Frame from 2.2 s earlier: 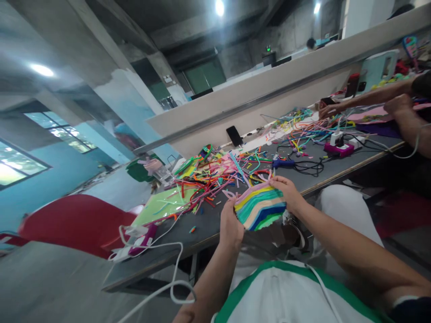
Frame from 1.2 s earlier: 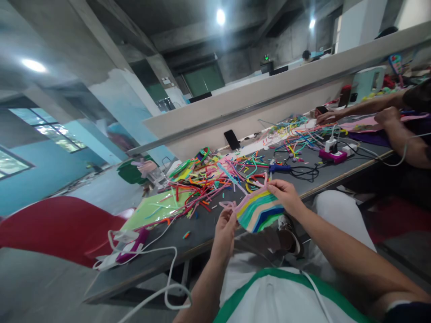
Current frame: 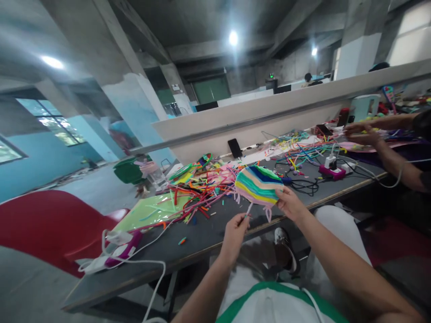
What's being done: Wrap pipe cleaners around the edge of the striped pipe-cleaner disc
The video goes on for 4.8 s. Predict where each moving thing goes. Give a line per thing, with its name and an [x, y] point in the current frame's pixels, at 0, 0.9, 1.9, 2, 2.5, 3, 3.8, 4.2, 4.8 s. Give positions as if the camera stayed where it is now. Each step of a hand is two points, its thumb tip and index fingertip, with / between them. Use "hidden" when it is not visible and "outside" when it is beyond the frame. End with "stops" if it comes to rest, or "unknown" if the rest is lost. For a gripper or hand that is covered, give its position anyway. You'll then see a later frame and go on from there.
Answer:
striped pipe-cleaner disc: [259, 186] [260, 202] [246, 193] [245, 194] [245, 197] [243, 201] [245, 200] [256, 192] [263, 197]
left hand: [250, 219]/[252, 216] [254, 213]/[254, 202] [238, 204]/[238, 194] [237, 205]/[237, 194] [238, 208]/[238, 197] [237, 210]/[236, 199] [237, 211]/[236, 201] [246, 205]/[245, 197] [253, 210]/[251, 201]
right hand: [278, 189]/[272, 185] [273, 196]/[270, 193] [280, 185]/[268, 188] [276, 190]/[267, 194] [267, 204]/[268, 210] [266, 206]/[263, 192] [271, 198]/[267, 189] [255, 218]/[250, 214] [257, 229]/[249, 220]

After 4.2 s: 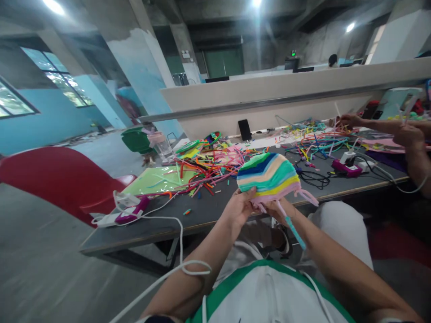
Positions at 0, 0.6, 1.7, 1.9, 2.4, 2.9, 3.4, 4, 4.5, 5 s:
striped pipe-cleaner disc: [268, 177] [275, 183] [252, 182] [253, 182] [250, 190] [251, 189] [246, 194] [249, 207] [247, 210] [246, 211]
left hand: [257, 188]/[255, 180] [263, 194]/[261, 185] [246, 191]/[241, 182] [246, 193]/[241, 186] [270, 197]/[275, 186] [271, 196]/[278, 189] [271, 195]/[276, 192] [269, 194]/[271, 192] [266, 193]/[266, 191] unknown
right hand: [265, 202]/[258, 198] [264, 213]/[256, 203] [278, 193]/[271, 191] [275, 191]/[271, 194] [273, 194]/[272, 200] [275, 196]/[274, 202] [273, 197]/[271, 202] [272, 195]/[272, 196] [273, 196]/[273, 199] [273, 192]/[271, 195]

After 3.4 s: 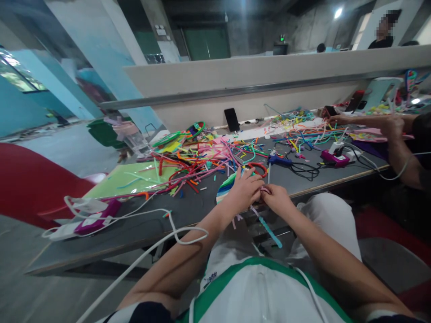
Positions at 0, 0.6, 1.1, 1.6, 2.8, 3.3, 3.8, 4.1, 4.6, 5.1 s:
striped pipe-cleaner disc: [234, 191] [237, 205] [235, 208] [233, 210] [241, 212] [240, 214] [240, 223] stops
left hand: [260, 191]/[266, 187] [258, 190]/[260, 187] [256, 189]/[255, 186] unknown
right hand: [263, 192]/[260, 198] [261, 191]/[262, 191] [262, 191]/[263, 194] [262, 187]/[261, 190] [264, 204]/[259, 204] [260, 207]/[260, 202] [269, 219]/[266, 220] [270, 216]/[269, 218] [269, 203]/[269, 206] [270, 201]/[270, 205]

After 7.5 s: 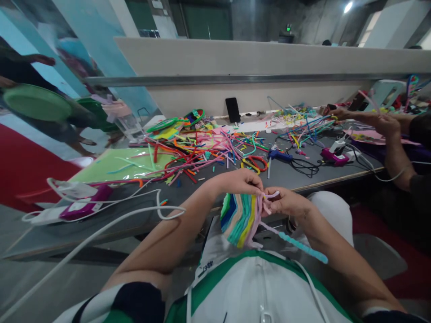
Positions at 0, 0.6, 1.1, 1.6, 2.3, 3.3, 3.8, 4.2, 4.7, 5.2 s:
striped pipe-cleaner disc: [241, 218] [240, 217] [239, 220] [240, 225] [238, 226] [249, 227] [249, 225] [250, 225] [251, 222] [252, 220]
left hand: [263, 195]/[264, 196] [260, 193]/[260, 194] [260, 200]/[262, 201] [262, 205]/[262, 206] [260, 205]/[260, 206] [264, 206]/[262, 207] [265, 201]/[259, 204] [266, 203]/[263, 205] [267, 200]/[265, 201] [266, 199]/[264, 200]
right hand: [268, 210]/[264, 202] [264, 204]/[260, 200] [263, 213]/[260, 204] [269, 210]/[267, 210] [268, 210]/[271, 205] [268, 203]/[271, 200] [268, 202]/[271, 199] [268, 201]/[271, 199] [268, 199]/[269, 199] [268, 204]/[266, 203]

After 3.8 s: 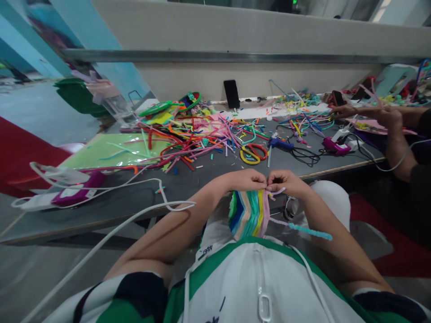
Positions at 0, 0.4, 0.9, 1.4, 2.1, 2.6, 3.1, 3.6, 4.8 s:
striped pipe-cleaner disc: [249, 213] [249, 212] [250, 209] [251, 208] [248, 209] [253, 194] [254, 197] [253, 204] [251, 211]
left hand: [265, 189]/[258, 192] [266, 191]/[262, 193] [267, 188]/[264, 189] [266, 187]/[263, 188] [262, 186]/[261, 187] [254, 164]/[252, 169] [254, 171]/[254, 175] [254, 175]/[254, 180] [267, 188]/[267, 191]
right hand: [268, 190]/[271, 188] [267, 190]/[271, 188] [268, 188]/[269, 188] [268, 192]/[265, 191] [272, 184]/[270, 184] [278, 185]/[271, 178] [279, 176]/[272, 175] [276, 180]/[271, 183] [279, 179]/[271, 174]

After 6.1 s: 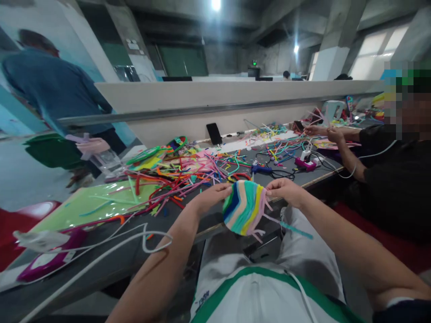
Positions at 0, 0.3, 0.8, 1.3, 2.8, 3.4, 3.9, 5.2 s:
striped pipe-cleaner disc: [244, 207] [242, 196] [246, 184] [247, 186] [264, 178] [248, 193] [237, 187] [236, 185]
left hand: [237, 193]/[241, 191] [231, 195]/[234, 191] [221, 182]/[226, 177] [243, 200]/[243, 192] [235, 196]/[240, 189] [238, 188]/[238, 186] [226, 185]/[226, 181] [225, 185]/[223, 181]
right hand: [265, 194]/[264, 195] [267, 192]/[264, 192] [264, 183]/[259, 182] [265, 188]/[260, 184] [280, 179]/[278, 176] [266, 188]/[261, 184] [261, 195]/[257, 196] [260, 197]/[258, 200]

